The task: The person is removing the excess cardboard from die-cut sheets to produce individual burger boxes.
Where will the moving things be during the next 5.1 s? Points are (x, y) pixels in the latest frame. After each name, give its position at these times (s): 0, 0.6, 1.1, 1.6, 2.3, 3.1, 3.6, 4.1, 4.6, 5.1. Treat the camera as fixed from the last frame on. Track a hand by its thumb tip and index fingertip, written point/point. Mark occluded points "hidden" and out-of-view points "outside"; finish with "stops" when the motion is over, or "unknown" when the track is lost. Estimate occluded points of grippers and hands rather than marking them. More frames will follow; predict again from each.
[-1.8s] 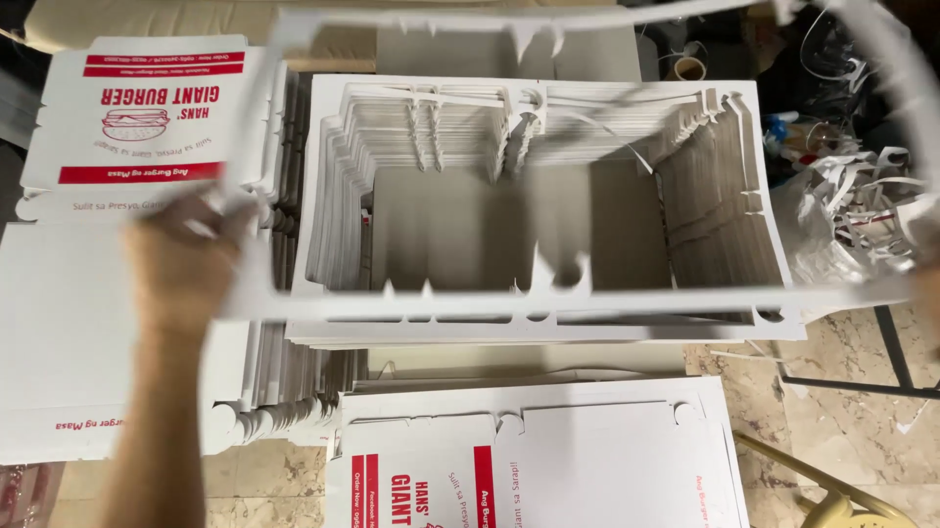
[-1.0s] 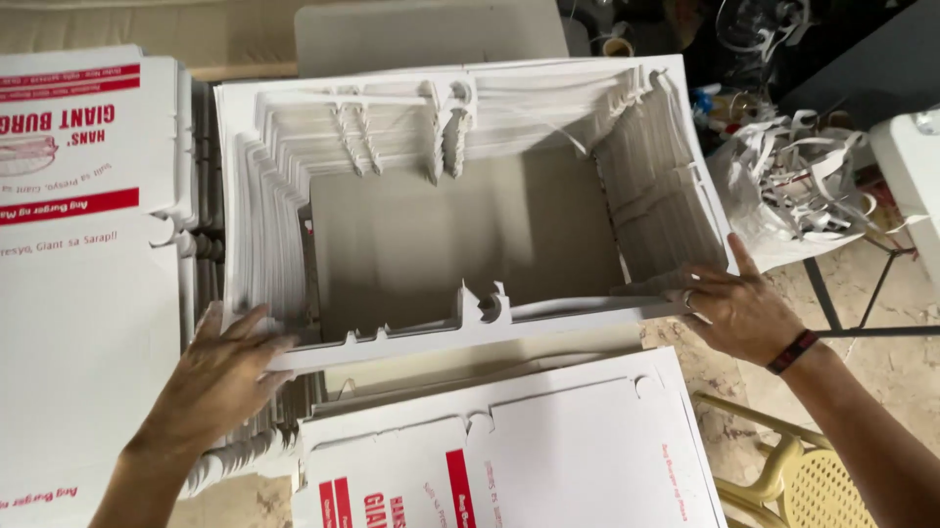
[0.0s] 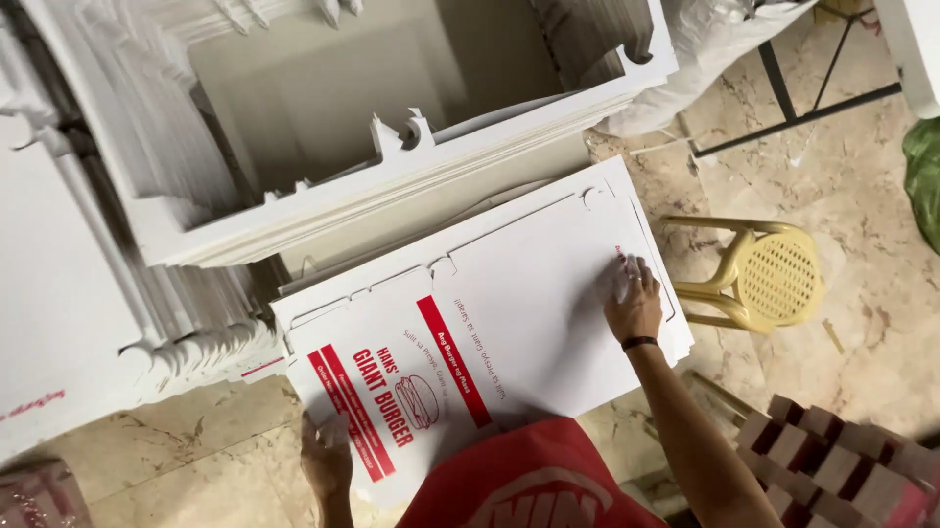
printed burger box blank: (485, 345) (482, 395) (486, 466) outside outside outside (101, 330) stops
bunch of die-cut printed sheets: hidden (514, 293) (514, 293) (514, 293) (514, 293) (514, 293) (514, 293) (472, 339) (486, 338) (478, 338)
left hand: (343, 415)/(319, 407) (332, 466)/(300, 454) outside/(279, 509) outside outside outside outside (344, 443)/(336, 431) (351, 430)/(327, 422) (346, 450)/(322, 438)
right hand: (617, 281)/(630, 256) (601, 286)/(620, 271) (682, 399)/(658, 370) outside (60, 362)/(86, 359) (23, 383)/(45, 418) (413, 446)/(423, 450) (665, 310)/(672, 297) (661, 311)/(663, 314) (647, 336)/(648, 336)

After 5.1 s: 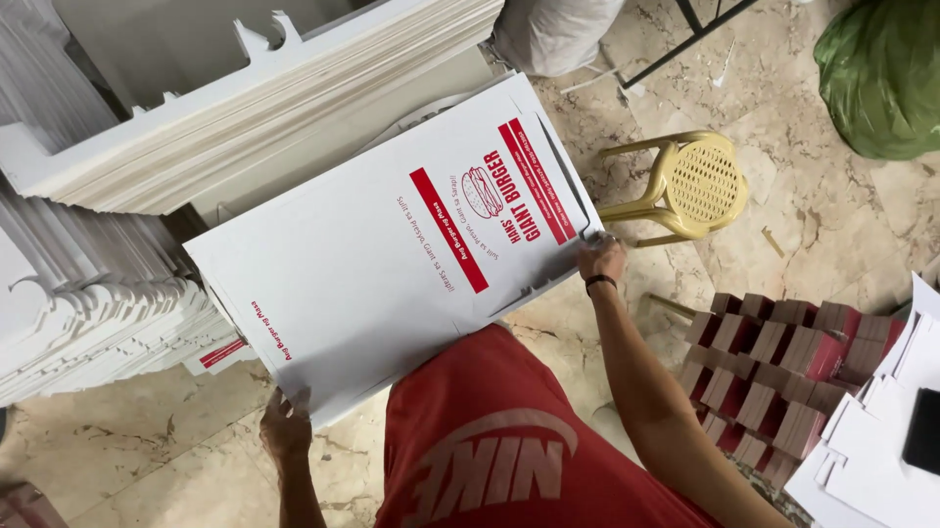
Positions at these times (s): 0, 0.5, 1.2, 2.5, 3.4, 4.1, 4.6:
bunch of die-cut printed sheets: (404, 246) (403, 243) (411, 246) (399, 247) (413, 244) (424, 247) (424, 248)
left hand: (304, 387)/(280, 384) (307, 388)/(278, 387) (322, 402)/(299, 407) (305, 414)/(289, 400) (318, 401)/(285, 383) (328, 394)/(297, 390) (323, 390)/(293, 391)
right hand: (583, 242)/(585, 244) (601, 238)/(602, 230) (591, 240)/(602, 232) (589, 227)/(590, 232) (587, 225)/(604, 213) stops

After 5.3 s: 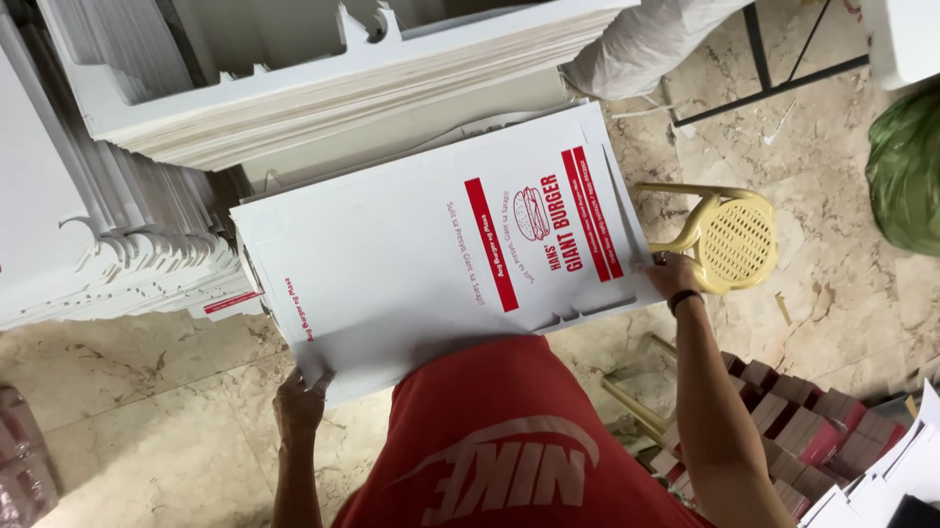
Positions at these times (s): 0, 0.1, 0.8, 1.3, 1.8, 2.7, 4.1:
bunch of die-cut printed sheets: (448, 252) (450, 251) (453, 247) (444, 238) (469, 252) (468, 255) (446, 257)
left hand: (330, 371)/(309, 361) (329, 372)/(311, 362) (334, 376)/(280, 369) (405, 389)/(439, 379) (447, 340)/(444, 329) (318, 400)/(295, 388) (567, 289)/(531, 228)
right hand: (630, 267)/(639, 265) (656, 271)/(652, 271) (630, 259)/(626, 254) (694, 237)/(690, 234) (694, 311)/(659, 318) (623, 279)/(617, 275) (625, 291)/(628, 286)

